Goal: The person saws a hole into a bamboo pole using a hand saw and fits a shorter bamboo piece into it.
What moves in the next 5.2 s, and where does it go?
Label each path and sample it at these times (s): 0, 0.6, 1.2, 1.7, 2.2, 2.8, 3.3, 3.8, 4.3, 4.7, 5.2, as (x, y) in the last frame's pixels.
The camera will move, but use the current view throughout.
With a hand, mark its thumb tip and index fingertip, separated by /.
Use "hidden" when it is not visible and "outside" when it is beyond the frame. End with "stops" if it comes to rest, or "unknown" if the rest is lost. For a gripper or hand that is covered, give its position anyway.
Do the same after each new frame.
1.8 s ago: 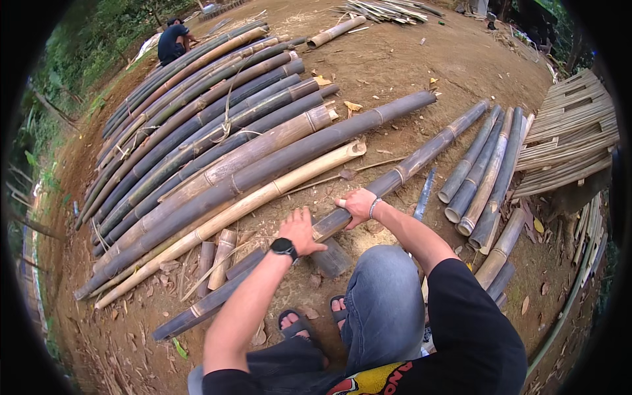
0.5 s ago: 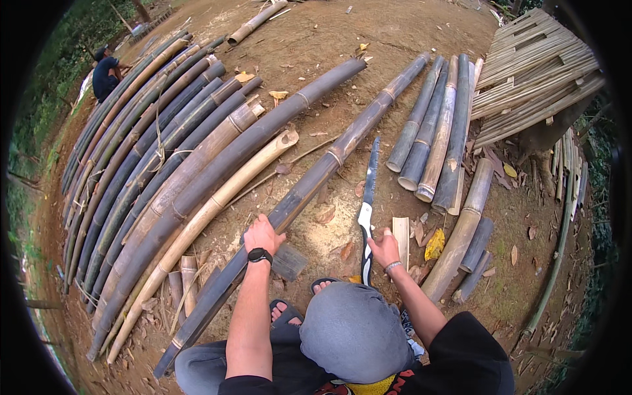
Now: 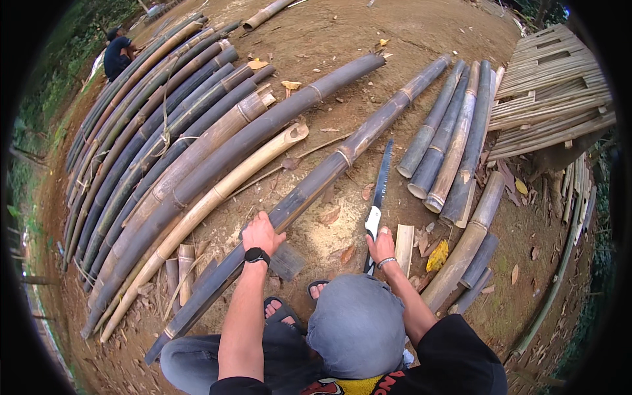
long dark bamboo pole: (306, 191) (304, 194) (292, 198) (295, 197) (297, 200) (297, 199) (302, 202) (299, 197) (301, 197) (300, 194) (298, 199)
split bamboo strip, dark outside and pale inside: (217, 279) (213, 290) (192, 296) (198, 297) (204, 296) (205, 297) (213, 292) (219, 280) stops
short thick dark bamboo piece: (279, 258) (280, 254) (282, 229) (269, 245) (258, 242) stops
left hand: (283, 236)/(264, 222) (285, 235)/(267, 222) (260, 246)/(242, 235) (265, 248)/(247, 236) (268, 250)/(250, 239) (271, 246)/(255, 234) (275, 246)/(259, 232) (286, 238)/(258, 210) (280, 240)/(258, 213) (270, 236)/(262, 225) (273, 241)/(259, 226)
right hand: (368, 236)/(380, 233) (292, 275)/(307, 241) (293, 257)/(313, 232) (283, 270)/(297, 240) (314, 238)/(323, 228) (284, 239)/(267, 214) (288, 238)/(274, 214) (283, 232)/(271, 212) (273, 230)/(262, 215) (283, 224)/(261, 202) (364, 240)/(380, 240)

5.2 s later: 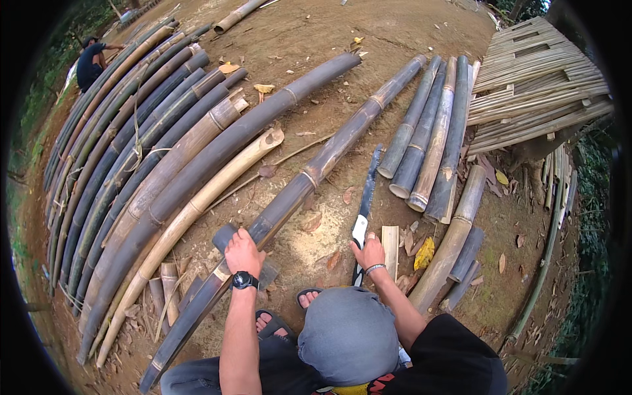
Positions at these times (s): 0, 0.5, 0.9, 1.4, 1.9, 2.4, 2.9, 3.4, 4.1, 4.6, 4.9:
hand saw with white and black handle: (362, 214) (368, 211) (376, 218) (291, 234) (291, 238) (279, 227) (295, 241) (295, 241) (308, 251) (289, 234) (304, 249)
right hand: (352, 244)/(368, 242) (359, 245)/(370, 240) (371, 258)/(375, 250) (316, 265)/(319, 250) (317, 266)/(322, 254) (309, 258)/(317, 246) (324, 270)/(330, 257) (322, 271)/(329, 256) (332, 274)/(338, 262) (319, 264)/(324, 251) (330, 277)/(336, 265)

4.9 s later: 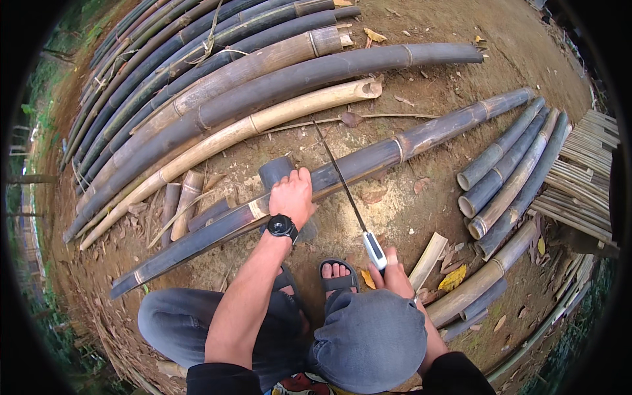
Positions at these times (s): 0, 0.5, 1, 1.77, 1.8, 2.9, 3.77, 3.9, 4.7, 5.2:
hand saw with white and black handle: (361, 223) (349, 190) (366, 230) (368, 237) (365, 230) (366, 234) (355, 197) (359, 217) (372, 240) (371, 246)
right hand: (368, 262)/(379, 251) (360, 234)/(372, 226) (373, 270)/(386, 261) (371, 271)/(384, 260) (370, 270)/(384, 260) (372, 273)/(384, 263) (366, 251)/(380, 240) (368, 260)/(382, 248) (377, 279)/(391, 268) (376, 285)/(390, 275)

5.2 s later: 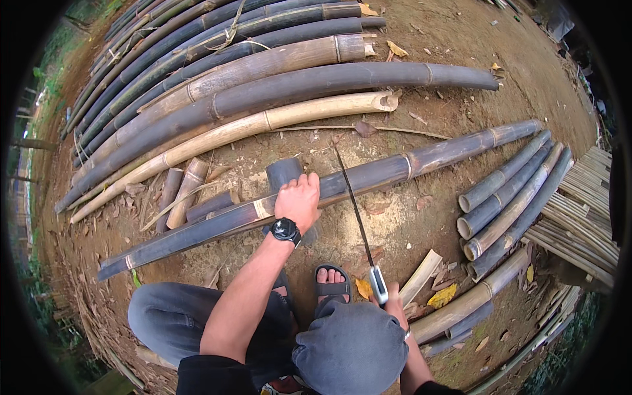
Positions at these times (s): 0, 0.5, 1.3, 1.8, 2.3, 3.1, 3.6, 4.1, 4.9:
hand saw with white and black handle: (369, 257) (359, 213) (355, 208) (369, 260) (371, 267) (369, 266) (358, 205) (361, 231) (347, 240)
right hand: (370, 296)/(384, 287) (364, 260)/(379, 253) (360, 259)/(375, 251) (371, 299)/(385, 292) (369, 303)/(385, 295) (372, 301)/(385, 292) (364, 256)/(380, 248) (364, 275)/(379, 266) (354, 284)/(370, 277)

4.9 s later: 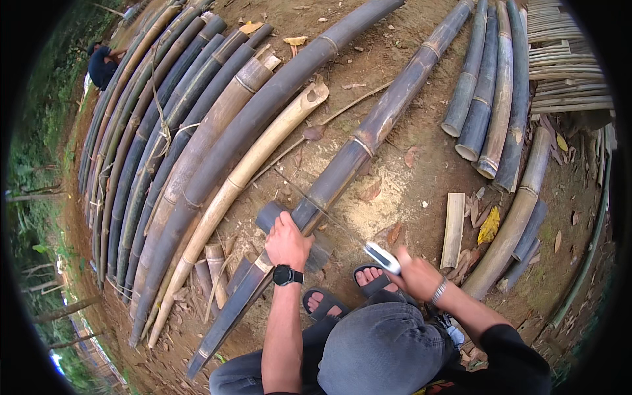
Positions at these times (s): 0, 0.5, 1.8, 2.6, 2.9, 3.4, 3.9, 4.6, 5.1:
long dark bamboo pole: (329, 186) (325, 188) (332, 186) (330, 186) (329, 186) (331, 187) (323, 194) (304, 228) (304, 228)
split bamboo strip, dark outside and pale inside: (247, 285) (240, 294) (241, 287) (237, 287) (238, 289) (239, 288) (242, 277) (133, 257) (225, 263)
hand saw with white and black handle: (357, 239) (385, 271) (343, 228) (330, 217) (364, 250) (338, 223) (382, 242) (371, 209) (377, 216)
left hand: (309, 237)/(288, 223) (304, 239)/(283, 226) (311, 234)/(289, 221) (309, 235)/(286, 220) (306, 236)/(285, 223) (310, 235)/(288, 222) (302, 219)/(276, 220) (123, 310)/(118, 314) (230, 216)/(211, 206)
right hand: (386, 274)/(399, 258) (409, 298)/(419, 281) (372, 263)/(385, 248) (368, 260)/(381, 246) (392, 286)/(405, 270) (368, 258)/(382, 240) (409, 277)/(420, 261) (417, 260)/(426, 249) (407, 259)/(417, 248)

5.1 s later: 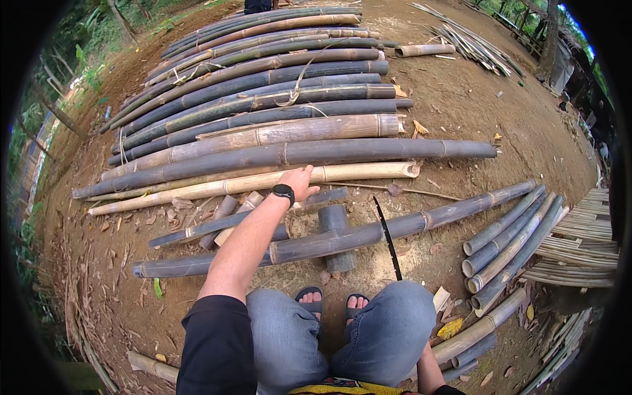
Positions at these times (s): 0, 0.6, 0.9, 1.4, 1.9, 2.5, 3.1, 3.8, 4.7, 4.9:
long dark bamboo pole: (383, 230) (394, 223) (385, 233) (390, 225) (389, 233) (397, 232) (396, 234) (394, 228) stops
split bamboo strip, dark outside and pale inside: (247, 215) (265, 217) stops
hand saw with white and black handle: (397, 269) (398, 282) (451, 270) (472, 270) (492, 307) (413, 279) (407, 271) (403, 269) (409, 284) (394, 273)
left hand: (319, 189)/(310, 170) (302, 267)/(295, 226) (286, 269)/(287, 239) (290, 261)/(291, 232) (301, 253)/(297, 219) (298, 256)/(314, 219) (299, 258)/(320, 218) (367, 249)/(362, 217) (369, 248)/(366, 221) (368, 246)/(362, 225)
right hand: (395, 309)/(405, 307) (399, 314)/(410, 311) (412, 326)/(426, 322) (439, 308)/(451, 307) (463, 340)/(471, 344) (411, 317)/(423, 310) (403, 304)/(413, 302) (399, 303)/(406, 301) (403, 315)/(414, 308) (393, 306)/(403, 301)

